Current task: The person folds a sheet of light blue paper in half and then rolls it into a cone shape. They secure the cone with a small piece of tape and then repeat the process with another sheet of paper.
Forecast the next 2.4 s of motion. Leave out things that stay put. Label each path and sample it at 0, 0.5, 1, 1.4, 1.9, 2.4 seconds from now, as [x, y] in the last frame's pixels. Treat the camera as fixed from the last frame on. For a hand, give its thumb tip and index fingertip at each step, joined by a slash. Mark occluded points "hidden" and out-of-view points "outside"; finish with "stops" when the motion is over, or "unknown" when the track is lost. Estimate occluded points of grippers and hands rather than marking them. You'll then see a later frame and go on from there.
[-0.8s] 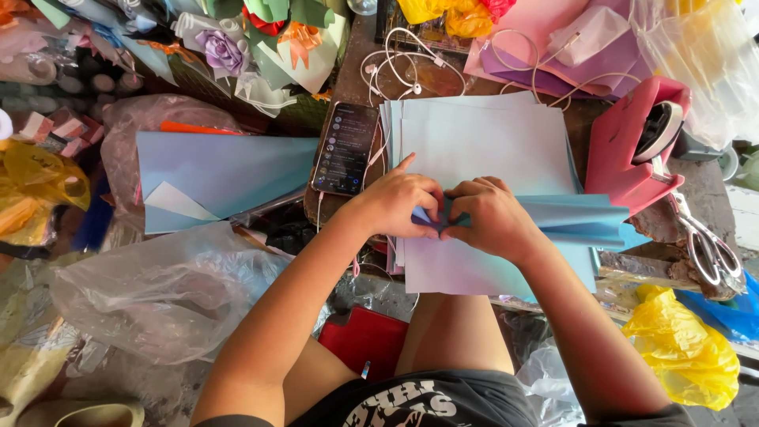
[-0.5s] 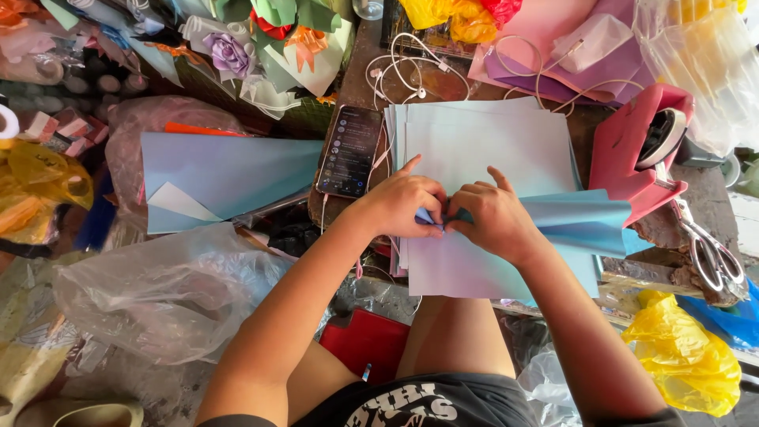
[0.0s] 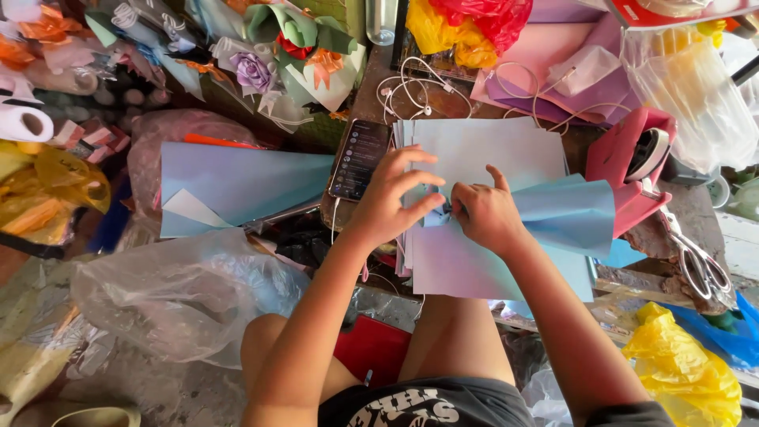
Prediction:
folded light blue paper sheet: [540, 213] [520, 344] [513, 365] [500, 352] [450, 362] [390, 348]
left hand: [444, 202]/[442, 187] [495, 371]/[479, 361] [491, 404]/[481, 401] [470, 356]/[472, 350] [420, 314]/[412, 319] [381, 282]/[372, 292]
right hand: [455, 212]/[463, 211] [506, 341]/[521, 334] [506, 366]/[511, 360] [486, 368]/[482, 360] [432, 372]/[430, 318] [423, 329]/[440, 286]

